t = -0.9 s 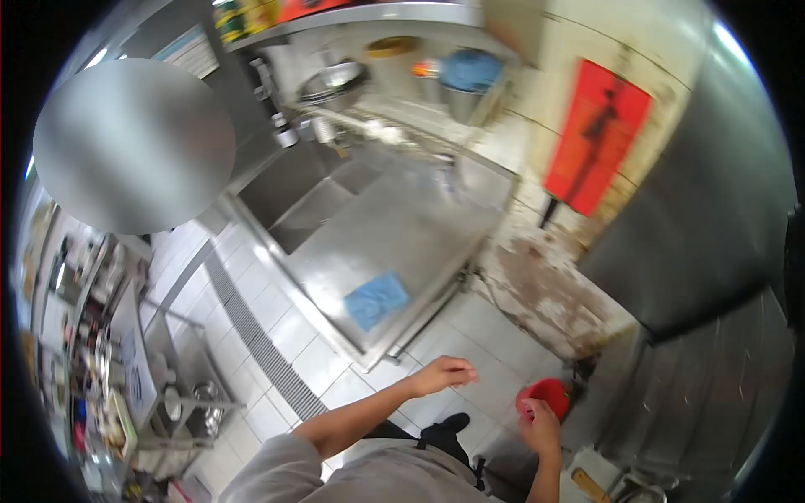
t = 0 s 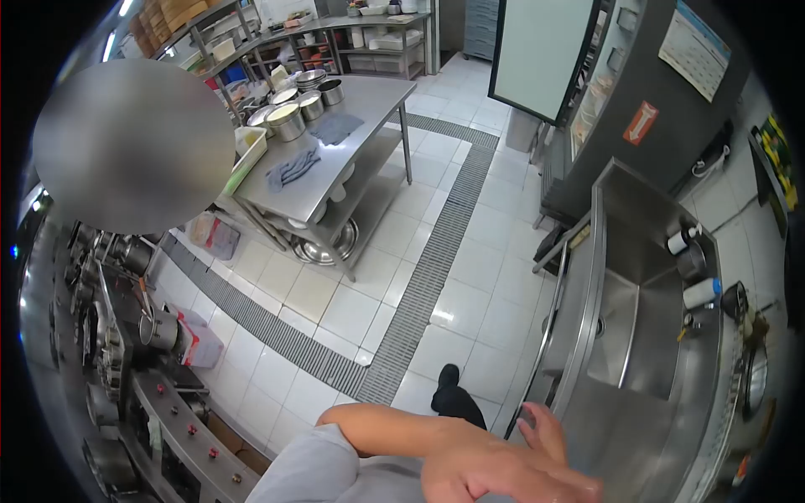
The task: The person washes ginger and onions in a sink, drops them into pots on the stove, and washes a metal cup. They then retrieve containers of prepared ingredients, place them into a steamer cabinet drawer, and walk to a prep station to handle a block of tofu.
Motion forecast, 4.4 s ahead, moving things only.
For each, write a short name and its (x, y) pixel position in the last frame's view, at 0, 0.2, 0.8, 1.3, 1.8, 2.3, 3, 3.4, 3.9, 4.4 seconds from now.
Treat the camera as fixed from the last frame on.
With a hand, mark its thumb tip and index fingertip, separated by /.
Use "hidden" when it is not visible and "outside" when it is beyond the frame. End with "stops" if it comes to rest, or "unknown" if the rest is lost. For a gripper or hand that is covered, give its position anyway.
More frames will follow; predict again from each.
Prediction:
left hand: outside (542, 352)/(589, 349) (473, 97)/(473, 89) (487, 93)/(488, 89) (468, 63)/(465, 63) (463, 43)/(462, 42) (374, 37)/(368, 38) (349, 37)/(344, 39) (288, 62)/(290, 71) (274, 74)/(280, 78)
right hand: (521, 423)/(526, 407) (524, 315)/(522, 299) (537, 194)/(536, 186) (526, 131)/(524, 127) (513, 91)/(512, 90) (481, 63)/(479, 62) (460, 89)/(460, 92) (430, 76)/(431, 79) (284, 59)/(281, 63) (271, 74)/(266, 84)

